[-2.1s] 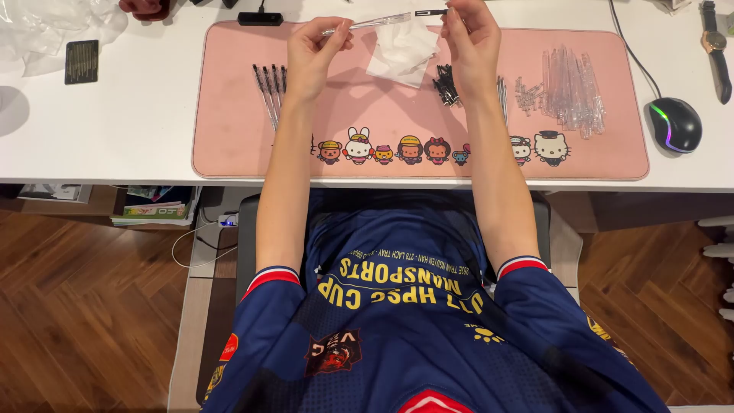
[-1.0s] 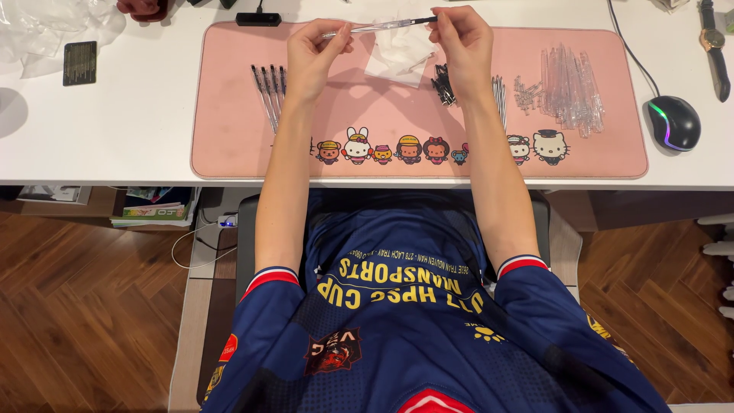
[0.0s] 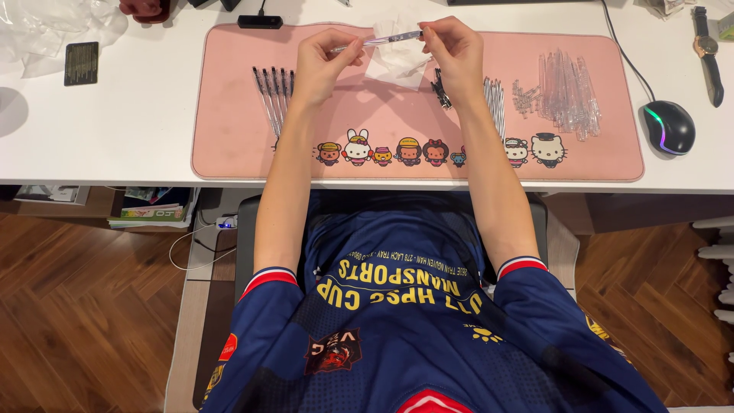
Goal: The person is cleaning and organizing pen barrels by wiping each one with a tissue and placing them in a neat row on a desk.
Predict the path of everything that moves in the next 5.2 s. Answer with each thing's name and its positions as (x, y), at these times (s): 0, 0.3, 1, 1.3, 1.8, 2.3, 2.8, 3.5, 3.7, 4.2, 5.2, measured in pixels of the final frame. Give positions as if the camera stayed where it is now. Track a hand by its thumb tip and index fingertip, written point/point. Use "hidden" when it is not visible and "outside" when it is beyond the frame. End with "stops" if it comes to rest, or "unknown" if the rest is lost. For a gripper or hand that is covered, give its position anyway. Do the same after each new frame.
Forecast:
clear pen with black tip: (378, 41) (388, 49) (393, 64) (393, 66) (394, 66) (394, 64) (394, 61) (395, 65) (395, 66) (396, 53) (348, 34)
left hand: (362, 43)/(363, 45) (375, 60)/(374, 59) (393, 81)/(396, 83) (394, 81)/(395, 84) (391, 83)/(388, 83) (389, 83)/(390, 80) (392, 79)/(393, 81) (390, 82)/(390, 82) (391, 83)/(390, 84) (382, 67)/(384, 63) (338, 23)/(339, 38)
right hand: (426, 29)/(422, 29) (433, 22)/(425, 16) (391, 60)/(404, 8) (389, 60)/(401, 14) (397, 50)/(411, 2) (397, 49)/(408, 8) (388, 58)/(407, 8) (399, 49)/(408, 7) (395, 49)/(408, 8) (418, 28)/(412, 34) (378, 48)/(399, 36)

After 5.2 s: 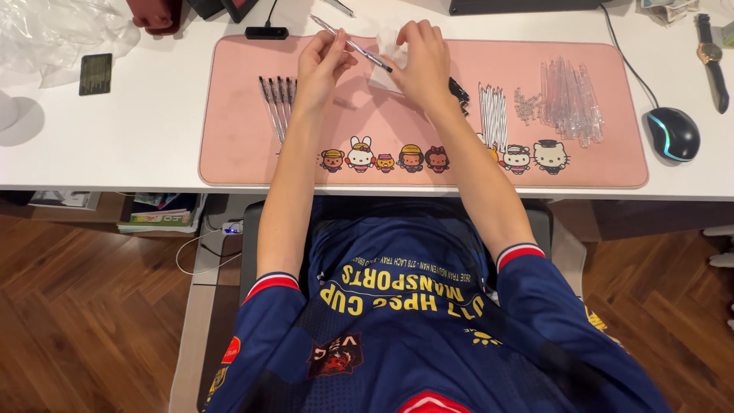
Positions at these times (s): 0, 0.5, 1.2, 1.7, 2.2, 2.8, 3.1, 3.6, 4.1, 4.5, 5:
clear pen with black tip: (352, 44) (357, 49) (361, 47) (363, 51) (357, 43) (370, 51) (383, 28) (402, 19) (411, 13) (418, 7) (402, 64)
crumpled white tissue: (391, 53) (407, 31) (384, 78) (388, 73) (389, 64) (381, 84) (385, 74) (391, 62) (392, 55) (397, 46) (420, 32)
left hand: (343, 34)/(343, 48) (352, 42)/(351, 49) (368, 52)/(366, 56) (373, 57)/(372, 53) (353, 41)/(359, 28) (372, 58)/(373, 34) (374, 59)/(363, 60) (381, 71)/(381, 72) (384, 70)/(389, 73) (387, 70)/(390, 80) (391, 77)/(392, 90)
right hand: (382, 57)/(402, 45) (418, 30)/(420, 30) (382, 64)/(382, 62) (393, 65)/(385, 73) (399, 53)/(388, 50) (380, 75)/(367, 70) (386, 63)/(387, 62) (391, 51)/(395, 44) (397, 44)/(393, 40) (406, 38)/(400, 32) (429, 28)/(424, 22)

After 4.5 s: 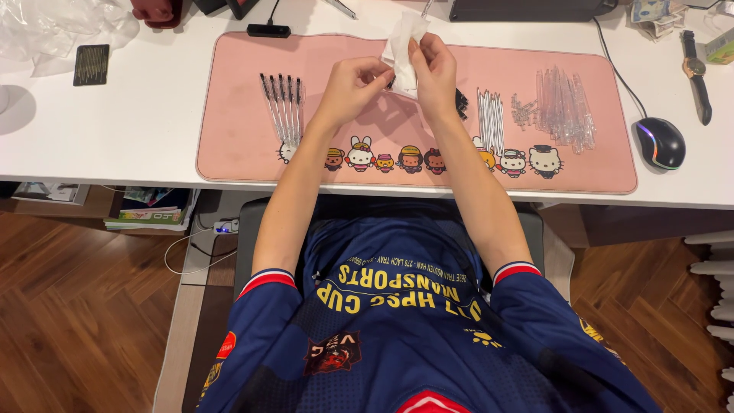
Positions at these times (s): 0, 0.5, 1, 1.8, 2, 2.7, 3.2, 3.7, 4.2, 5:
clear pen with black tip: (424, 11) (407, 67) (420, 16) (414, 61) (417, 61) (414, 24) (425, 14) (407, 25) (417, 18) (403, 67)
crumpled white tissue: (405, 48) (428, 36) (398, 56) (438, 33) (441, 32) (394, 65) (403, 52) (393, 66) (401, 59) (429, 39)
left hand: (392, 72)/(395, 82) (396, 79)/(396, 93) (388, 78)/(393, 84) (395, 83)/(397, 93) (396, 88)/(395, 97) (388, 76)/(392, 79) (392, 78)/(390, 92) (393, 74)/(386, 80) (393, 83)/(391, 92) (394, 78)/(390, 93)
right hand: (411, 41)/(405, 35) (434, 33)/(429, 27) (403, 49)/(399, 43) (446, 29)/(436, 30) (451, 27)/(441, 32) (395, 57)/(391, 51) (408, 47)/(402, 42) (389, 64)/(388, 50) (403, 49)/(398, 44) (436, 35)/(427, 36)

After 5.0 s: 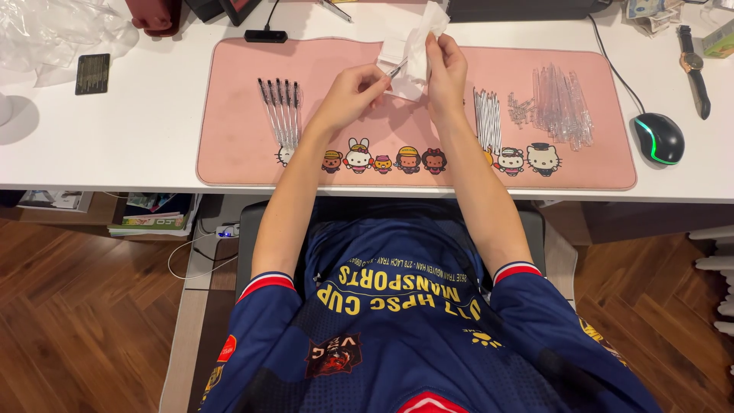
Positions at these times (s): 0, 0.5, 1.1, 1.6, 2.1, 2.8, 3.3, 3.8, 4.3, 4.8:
clear pen with black tip: (398, 69) (406, 65) (415, 53) (360, 22) (352, 23) (394, 41) (410, 36) (395, 34) (393, 21) (396, 36)
crumpled white tissue: (423, 40) (431, 35) (457, 31) (455, 38) (404, 36) (388, 72) stops
left hand: (390, 80)/(386, 94) (391, 83)/(378, 100) (380, 73)/(373, 87) (345, 42)/(343, 64) (340, 41)/(338, 62) (376, 67)/(372, 82) (375, 63)/(376, 68) (349, 42)/(350, 34) (354, 20)/(356, 15) (357, 39)/(357, 36)
right hand: (430, 36)/(421, 37) (440, 33)/(430, 38) (467, 29)/(458, 47) (484, 34)/(443, 17) (432, 10)/(437, 6) (419, 22)/(409, 18) (451, 19)/(437, 16) (445, 28)/(435, 32) (439, 23)/(431, 24) (439, 32)/(431, 33)

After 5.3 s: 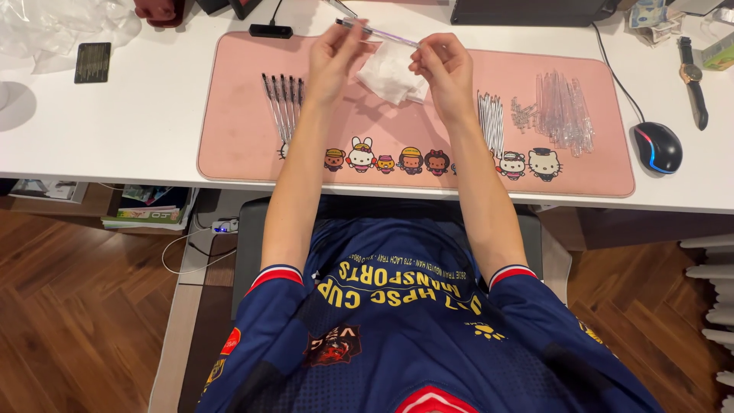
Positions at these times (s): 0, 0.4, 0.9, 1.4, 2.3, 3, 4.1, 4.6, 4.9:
clear pen with black tip: (382, 34) (369, 57) (403, 44) (396, 36) (333, 62) (231, 76) (265, 109) stops
left hand: (359, 30)/(363, 35) (367, 38)/(375, 44) (379, 49)/(378, 48) (363, 34)/(365, 30) (327, 35)/(331, 46) (246, 86)/(245, 66) (257, 88)/(246, 115) (268, 57)/(258, 86) (371, 18)/(348, 43)
right hand: (422, 46)/(423, 47) (417, 49)/(407, 40) (444, 37)/(436, 33) (438, 38)/(435, 35) (413, 51)/(402, 53) (427, 49)/(405, 58) (439, 45)/(400, 64) (443, 45)/(402, 64) (450, 45)/(408, 59)

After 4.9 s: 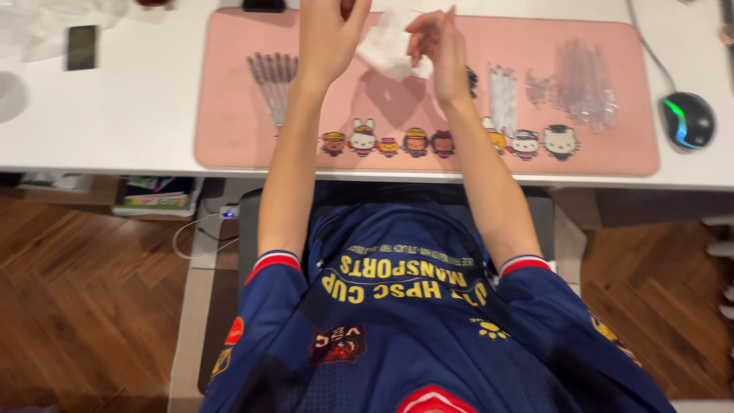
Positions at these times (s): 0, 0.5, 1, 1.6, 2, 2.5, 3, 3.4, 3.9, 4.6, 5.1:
clear empty pen barrel: hidden hidden hidden (612, 94) (610, 96) (607, 94) (659, 35) outside (377, 23) (376, 21) (393, 20)
left hand: outside/(341, 16) (377, 17)/(370, 37) (367, 18)/(362, 40) (370, 20)/(365, 42) (372, 23)/(367, 44) (372, 24)/(367, 44) (373, 26)/(366, 45) (374, 24)/(367, 45) (393, 31)/(407, 31) (398, 40)/(400, 46) (374, 19)/(378, 15)
right hand: (454, 13)/(408, 32) (460, 15)/(450, 20) (632, 72)/(632, 83) (617, 86)/(625, 95) (613, 84)/(626, 93) (612, 88)/(621, 101) (659, 56)/(675, 63) outside (404, 36)/(408, 35) (414, 39)/(412, 51) (434, 22)/(427, 34)

